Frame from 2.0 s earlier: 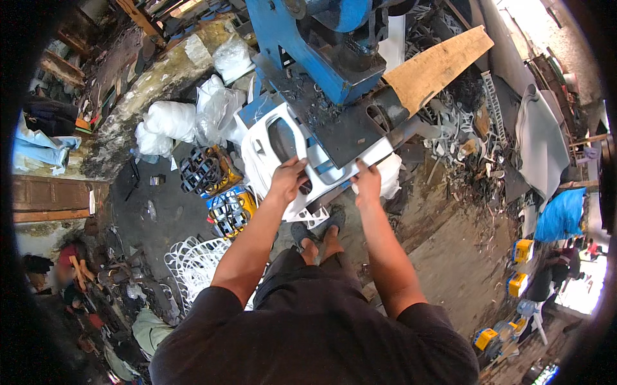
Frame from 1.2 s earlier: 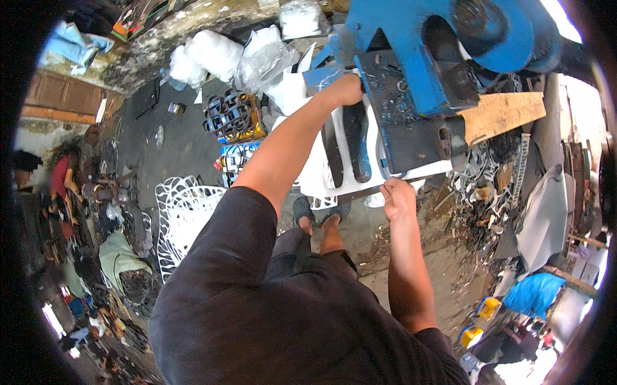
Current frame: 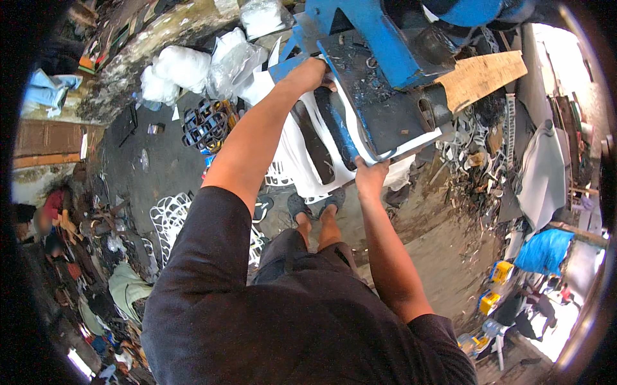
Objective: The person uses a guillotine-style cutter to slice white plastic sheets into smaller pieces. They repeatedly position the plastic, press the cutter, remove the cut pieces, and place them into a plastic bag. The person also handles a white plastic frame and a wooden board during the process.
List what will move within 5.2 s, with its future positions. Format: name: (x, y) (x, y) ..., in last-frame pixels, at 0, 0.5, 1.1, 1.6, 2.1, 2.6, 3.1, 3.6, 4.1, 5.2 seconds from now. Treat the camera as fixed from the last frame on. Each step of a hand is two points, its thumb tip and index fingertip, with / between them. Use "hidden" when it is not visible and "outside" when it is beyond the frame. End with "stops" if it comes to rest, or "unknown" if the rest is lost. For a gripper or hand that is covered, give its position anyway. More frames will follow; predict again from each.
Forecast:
white plastic sheet with sole-shaped holes: (323, 135) (316, 133) (319, 138) (322, 141) (320, 146) (303, 131) (301, 124) (309, 116) (309, 116) (311, 146)
left hand: (333, 87)/(331, 74) (333, 75)/(333, 65) (324, 71)/(322, 69) (312, 71)/(311, 62) (321, 80)/(333, 96) (322, 65)/(333, 78) (315, 56)/(331, 68) (274, 122)/(274, 119) (264, 140)/(253, 130) (337, 143)/(316, 135)
right hand: (356, 157)/(383, 155) (361, 167)/(391, 161) (367, 161)/(393, 144) (387, 164)/(396, 159) (386, 155)/(380, 153) (388, 146)/(380, 147) (394, 133)/(389, 132) unknown

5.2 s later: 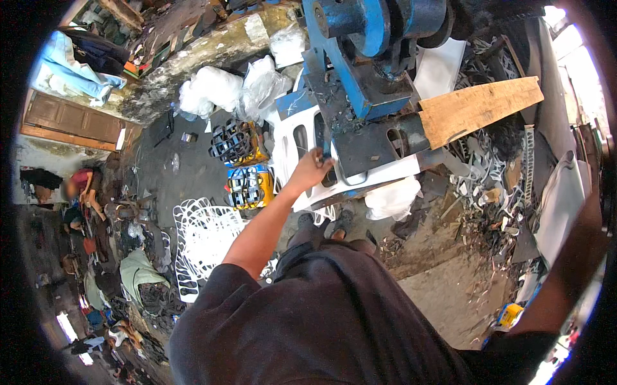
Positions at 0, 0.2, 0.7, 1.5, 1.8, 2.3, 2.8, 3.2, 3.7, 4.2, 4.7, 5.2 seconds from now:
white plastic sheet with sole-shaped holes: (313, 162) (324, 154) (317, 161) (301, 149) (300, 147) (308, 147) (311, 147) (311, 153) (313, 147) stops
blue sole-shaped cutting die: (353, 176) (365, 179) (334, 158) (332, 162) (330, 163) (349, 163) (375, 191) (406, 225) (359, 213) (300, 204) (307, 202) (325, 174)
long dark press lever: (506, 12) outside stops
white sole cutout: hidden hidden (334, 165) (331, 170) (328, 171) (345, 170) (376, 196) (408, 227) (376, 205) (394, 212) (409, 188) hidden
left hand: (334, 162)/(320, 153) (346, 149)/(341, 138) (329, 136)/(314, 142) (320, 134)/(335, 142) (323, 133)/(333, 136) (334, 140)/(336, 137) (341, 179)/(317, 142) (339, 229)/(351, 190) (348, 232)/(358, 193) (308, 196)/(298, 170) (307, 193)/(306, 168) (318, 161)/(322, 161)
right hand: (546, 105)/(558, 98) (393, 186)/(393, 188) (365, 187)/(367, 188) (326, 131)/(341, 122) (331, 135)/(337, 127) (363, 138)/(372, 125) (403, 175)/(418, 158) (448, 221)/(465, 207) (366, 211)/(382, 199) (414, 213)/(427, 205) (402, 200)/(407, 195) (334, 207)/(347, 179)

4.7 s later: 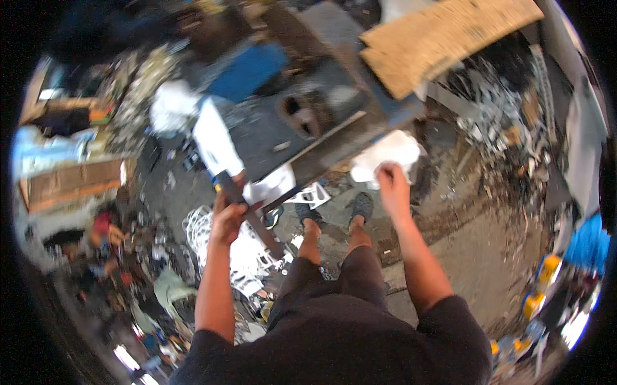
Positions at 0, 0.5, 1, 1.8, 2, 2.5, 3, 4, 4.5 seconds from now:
white plastic sheet with sole-shaped holes: (220, 149) (220, 149) (242, 140) (246, 155) (242, 156) (216, 198) (215, 214) (235, 180) (251, 172)
blue sole-shaped cutting die: (249, 216) (259, 177) (290, 213) (388, 55) (388, 55) (388, 55) (388, 55) (388, 55) (427, 66)
left hand: (240, 208)/(236, 177) (239, 168)/(254, 161) (271, 158)/(244, 149) (274, 153)/(266, 143) (269, 147)/(268, 142) (240, 188)/(243, 172) (217, 197)/(222, 182) (224, 179)/(229, 170) (240, 171)/(242, 165)
right hand: (377, 176)/(384, 166) (287, 209)/(282, 177) (306, 239)/(326, 205) (345, 164)/(350, 162) (307, 169)/(317, 153) (203, 175)/(212, 146) (193, 160)/(211, 152) (293, 97)/(316, 84) (418, 60)/(434, 57)

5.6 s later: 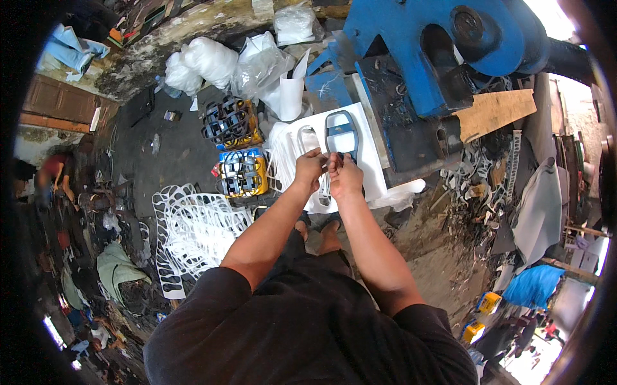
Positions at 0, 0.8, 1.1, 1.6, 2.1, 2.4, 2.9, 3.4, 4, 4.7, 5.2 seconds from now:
white plastic sheet with sole-shaped holes: (323, 154) (324, 163) (325, 162) (324, 163) (324, 163) (324, 163) (326, 168) (343, 151) (342, 144) (338, 135) (338, 135)
blue sole-shaped cutting die: (341, 144) (344, 157) (345, 156) (345, 157) (344, 158) (342, 158) (336, 165) (370, 145) hidden hidden hidden
left hand: (327, 155)/(327, 150) (322, 114)/(328, 111) (323, 114)/(328, 110) (329, 114)/(331, 111) (331, 116)/(332, 111) (320, 123)/(311, 117) (321, 155)/(310, 147) (362, 120)/(348, 117) (352, 88)/(362, 102) (334, 115)/(336, 121) (301, 157)/(298, 155)
right hand: (347, 154)/(341, 154) (346, 203)/(346, 194) (349, 206)/(350, 198) (349, 208)/(371, 186) (347, 206)/(364, 185) (359, 210)/(373, 198) (357, 210)/(354, 208) (391, 181)/(383, 180) (405, 164)/(400, 163) (506, 136)/(512, 133) (579, 141)/(584, 137)

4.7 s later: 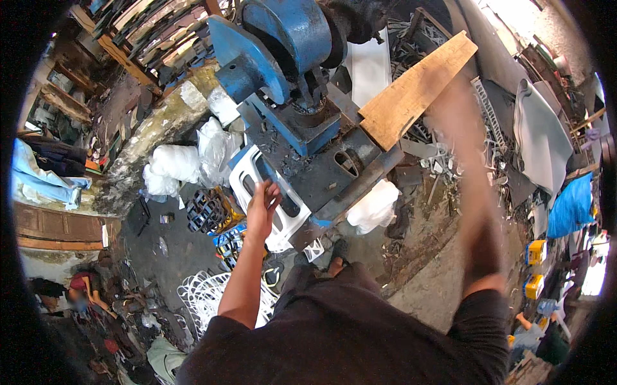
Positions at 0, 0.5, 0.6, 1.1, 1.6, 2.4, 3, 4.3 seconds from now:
white plastic sheet with sole-shaped holes: (270, 197) (270, 197) (270, 197) (270, 197) (262, 202) (301, 218) (276, 237) outside
blue sole-shaped cutting die: hidden hidden hidden hidden hidden (336, 203) hidden outside
long dark press lever: hidden hidden (503, 27) (489, 102) outside hidden hidden hidden
white sole cutout: hidden hidden hidden hidden hidden (340, 209) hidden outside
left hand: (253, 187)/(266, 186) (246, 230)/(250, 227) (240, 235)/(243, 231) (280, 220)/(261, 211) (321, 206)/(311, 204) (335, 248)/(327, 237) (281, 253)/(288, 241) outside
right hand: (413, 108)/(421, 100) (493, 45)/(500, 34) (516, 90)/(528, 79) (529, 157)/(550, 146) (493, 64)/(505, 52) (355, 204)/(350, 203) (304, 269)/(304, 253) outside

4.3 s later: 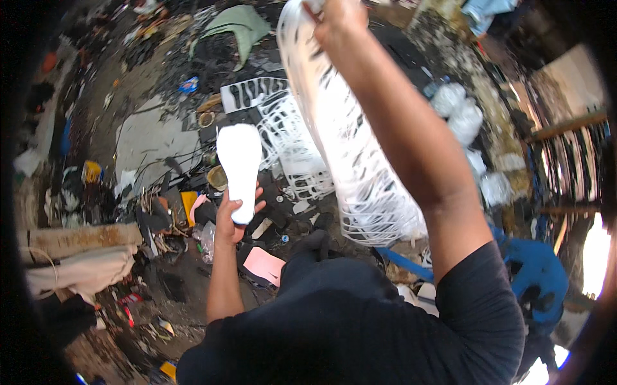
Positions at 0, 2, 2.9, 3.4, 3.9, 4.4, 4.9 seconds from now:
white plastic sheet with sole-shaped holes: (342, 135) (417, 259) hidden hidden hidden hidden hidden
blue sole-shaped cutting die: (241, 219) (430, 314) (421, 368) (464, 316) (459, 306) stops
white sole cutout: (239, 168) (433, 322) (425, 373) (409, 359) (403, 305) (399, 308) hidden
plastic bag of white cutouts: (397, 306) (397, 306) (397, 306) (397, 306) (397, 306) (397, 306) (399, 324)
left hand: (241, 202)/(244, 178) (415, 327)/(454, 317) (423, 370)/(445, 374) (469, 331)/(482, 311) (411, 328)/(415, 331) (390, 308)/(404, 306) (377, 320)/(387, 317)
right hand: outside (443, 338)/(453, 339) outside/(422, 383) (409, 372)/(407, 375) (404, 318)/(404, 321) (380, 311)/(376, 309) (377, 331)/(376, 329)

